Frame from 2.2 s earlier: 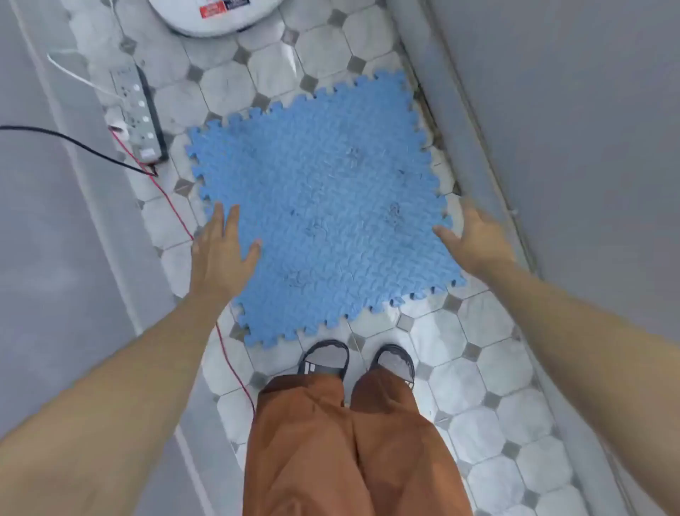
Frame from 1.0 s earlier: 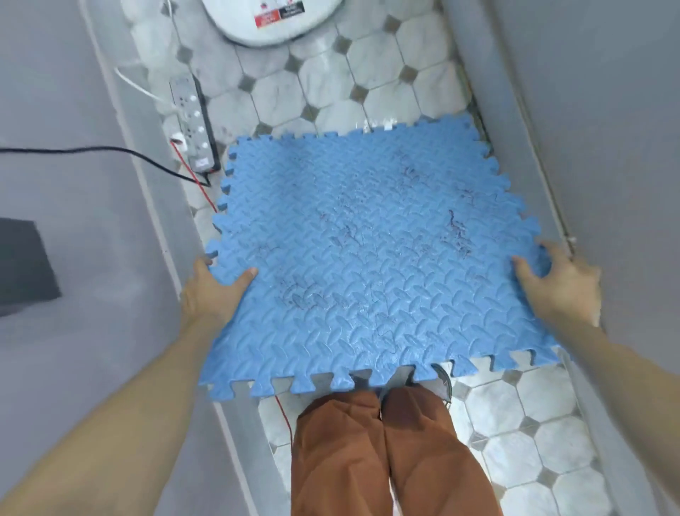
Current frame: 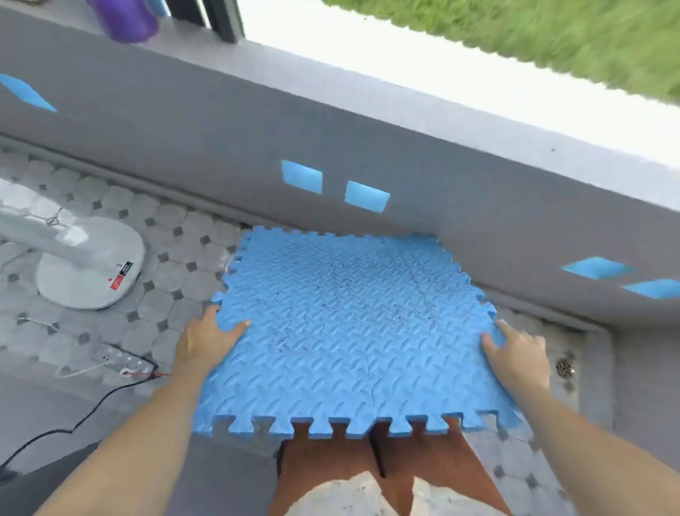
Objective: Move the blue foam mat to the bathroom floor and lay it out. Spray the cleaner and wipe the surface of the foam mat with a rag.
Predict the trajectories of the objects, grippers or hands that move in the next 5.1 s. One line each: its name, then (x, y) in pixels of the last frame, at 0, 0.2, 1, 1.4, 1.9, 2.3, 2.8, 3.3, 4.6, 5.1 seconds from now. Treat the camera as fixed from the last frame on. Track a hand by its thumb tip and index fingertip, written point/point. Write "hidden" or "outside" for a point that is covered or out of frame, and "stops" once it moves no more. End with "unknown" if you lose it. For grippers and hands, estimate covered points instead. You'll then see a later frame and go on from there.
blue foam puzzle mat: (353, 317) (399, 329) (626, 464) (584, 445) (514, 409) (503, 404) stops
dark blue rag: hidden hidden outside outside outside outside outside outside outside (555, 335)
orange spray bottle: hidden hidden outside outside outside outside outside outside (620, 498) (482, 412)
left hand: (249, 320)/(218, 308) (309, 304)/(279, 286) (649, 370)/(625, 327) (629, 371)/(624, 343) (529, 357)/(534, 340) (508, 352)/(515, 336) (624, 396)/(652, 388) outside outside (561, 334)/(562, 340)
right hand: (489, 336)/(500, 323) (557, 372)/(567, 363) outside outside (505, 492)/(505, 499) (485, 463)/(488, 484) (620, 496)/outside outside outside (561, 414)/(556, 416)

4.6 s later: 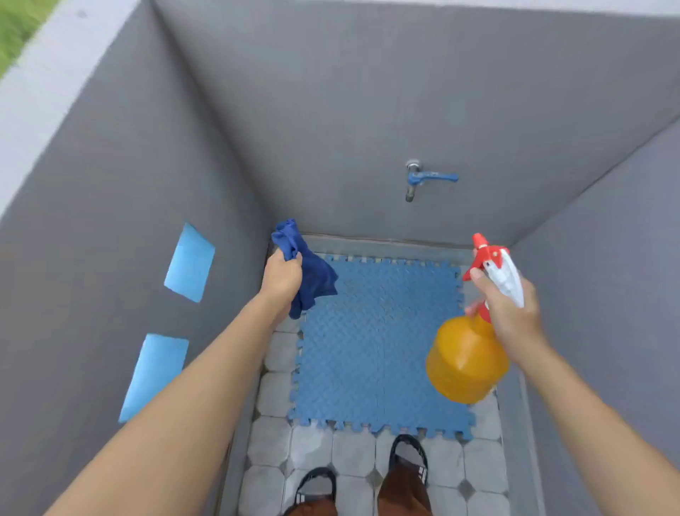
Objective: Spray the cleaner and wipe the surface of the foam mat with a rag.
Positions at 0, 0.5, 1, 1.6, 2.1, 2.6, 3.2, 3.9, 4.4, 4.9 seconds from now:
dark blue rag: (305, 269) (283, 349) (320, 335) (319, 337) (322, 346) (318, 344) (322, 335) (321, 334) (345, 336) (379, 347)
orange spray bottle: (473, 346) (404, 428) (406, 363) (396, 367) (399, 384) (425, 387) (430, 426) (422, 468) (454, 504) (451, 484)
left hand: (296, 254)/(306, 255) (281, 353)/(288, 350) (316, 358)/(324, 334) (324, 358)/(326, 336) (326, 370)/(329, 351) (324, 364)/(326, 345) (328, 346)/(325, 354) (337, 347)/(327, 338) (366, 352)/(362, 334) (393, 370)/(396, 352)
right hand: (466, 267)/(475, 258) (385, 368)/(388, 372) (375, 326)/(381, 329) (355, 336)/(362, 337) (363, 348)/(369, 356) (421, 355)/(419, 357) (386, 383)/(394, 390) (371, 428)/(380, 432) (430, 441)/(434, 453) (441, 424)/(443, 435)

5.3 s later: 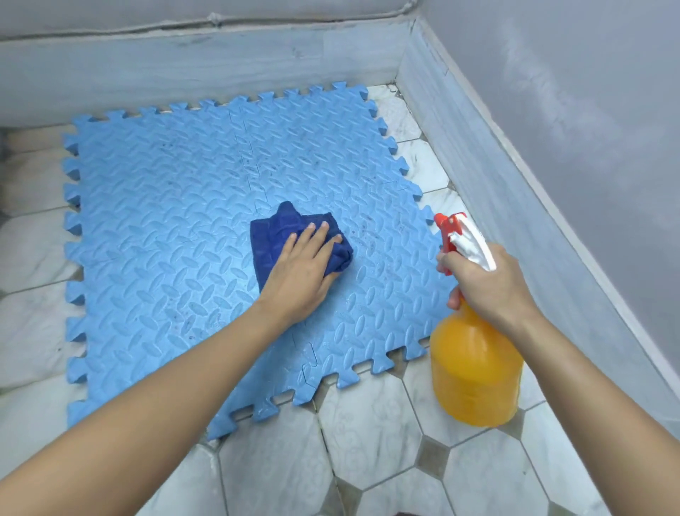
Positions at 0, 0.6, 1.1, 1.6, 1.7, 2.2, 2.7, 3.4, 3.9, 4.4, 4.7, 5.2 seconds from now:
dark blue rag: (297, 245) (312, 256) (306, 262) (306, 262) (306, 262) (318, 259) (322, 264) (257, 291) (268, 294) (216, 248) (162, 177) (116, 140)
orange spray bottle: (475, 353) (477, 384) (526, 378) (539, 329) stops
left hand: (334, 268)/(334, 233) (358, 285)/(352, 253) (393, 291)/(387, 252) (445, 293)/(444, 249) (434, 290)/(432, 247) (356, 268)/(350, 225) (349, 305)/(341, 254) (262, 320)/(267, 283) (272, 322)/(273, 284) (234, 266)/(229, 233) (183, 164)/(159, 149) (134, 126)/(116, 113)
right hand: (444, 258)/(449, 266) (455, 289)/(458, 295) (569, 287)/(560, 290) (620, 284)/(630, 265) (633, 310)/(655, 267) (485, 185)/(543, 115) (372, 237)/(373, 220) (396, 233)/(387, 213) (395, 234)/(387, 214) (276, 181)/(278, 161) (280, 177)/(297, 157) (280, 177)/(297, 157)

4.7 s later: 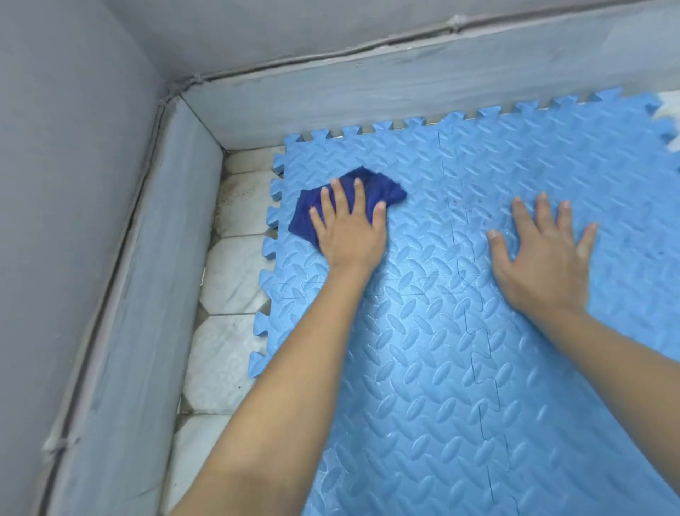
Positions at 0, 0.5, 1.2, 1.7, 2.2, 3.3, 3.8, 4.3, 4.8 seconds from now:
dark blue rag: (345, 205) (309, 161) (373, 229) (426, 245) (465, 159) (620, 162) (577, 186) (561, 232) (645, 262)
left hand: (378, 204)/(355, 182) (333, 154)/(318, 138) (403, 257)/(400, 222) (474, 281)/(470, 242) (518, 178)/(512, 149) (670, 192)/(674, 162) (633, 220)/(633, 183) (640, 260)/(629, 219) outside
right hand: (498, 234)/(523, 205) (497, 233)/(522, 204) (496, 233)/(519, 205) (649, 274)/outside (651, 275)/outside outside outside outside outside

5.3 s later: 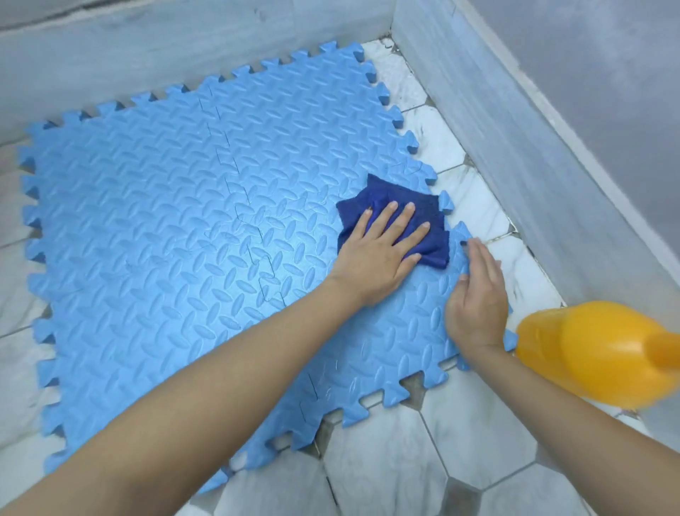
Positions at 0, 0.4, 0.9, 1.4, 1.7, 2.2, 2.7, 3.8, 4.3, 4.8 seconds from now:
dark blue rag: (395, 223) (171, 369) (151, 440) (241, 457) (54, 438) (372, 308) (303, 267) (112, 305) (132, 312) outside
left hand: (413, 257)/(418, 223) (201, 398)/(195, 354) (189, 460)/(181, 412) (274, 491)/(275, 435) (114, 429)/(91, 405) (385, 339)/(391, 305) (314, 289)/(309, 256) (180, 331)/(181, 303) (196, 341)/(200, 308) outside
right hand: (471, 282)/(474, 247) (460, 309)/(460, 269) (341, 349)/(330, 312) (338, 354)/(332, 316) (458, 332)/(461, 295) (484, 328)/(476, 283) (458, 326)/(445, 283) (343, 272)/(365, 248) (299, 289)/(319, 259) unknown

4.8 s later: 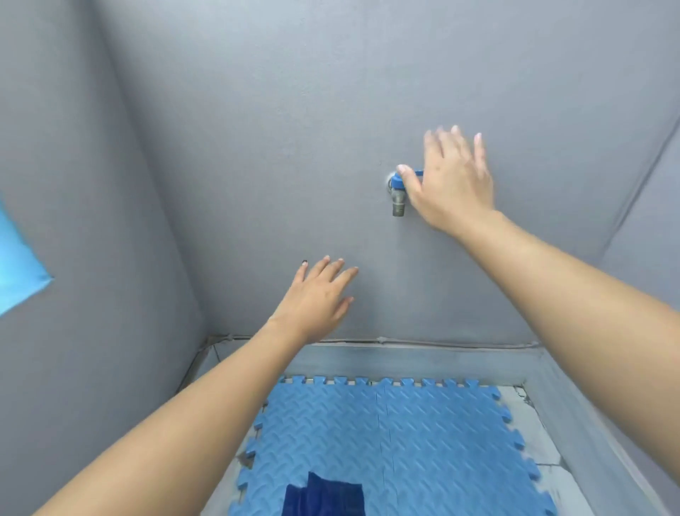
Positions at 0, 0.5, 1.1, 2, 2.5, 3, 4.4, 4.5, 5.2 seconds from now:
dark blue rag: (324, 498) (324, 498) (324, 498) (324, 498) (280, 443) (415, 428) (364, 483) (349, 480) outside
blue faucet lever handle: (412, 176) (411, 177) (408, 177) (430, 173) hidden hidden hidden hidden hidden
left hand: (350, 294)/(353, 263) (317, 309)/(315, 275) (306, 316)/(314, 274) (354, 486)/(345, 427) (289, 425)/(270, 409) (409, 443)/(402, 417) (347, 481)/(341, 447) (348, 464)/(335, 435) outside
right hand: (408, 166)/(434, 146) (396, 172)/(430, 175) (394, 171)/(428, 171) (432, 382)/(447, 345) outside/(491, 503) outside/(492, 498) outside/(499, 503) outside/(500, 502) outside

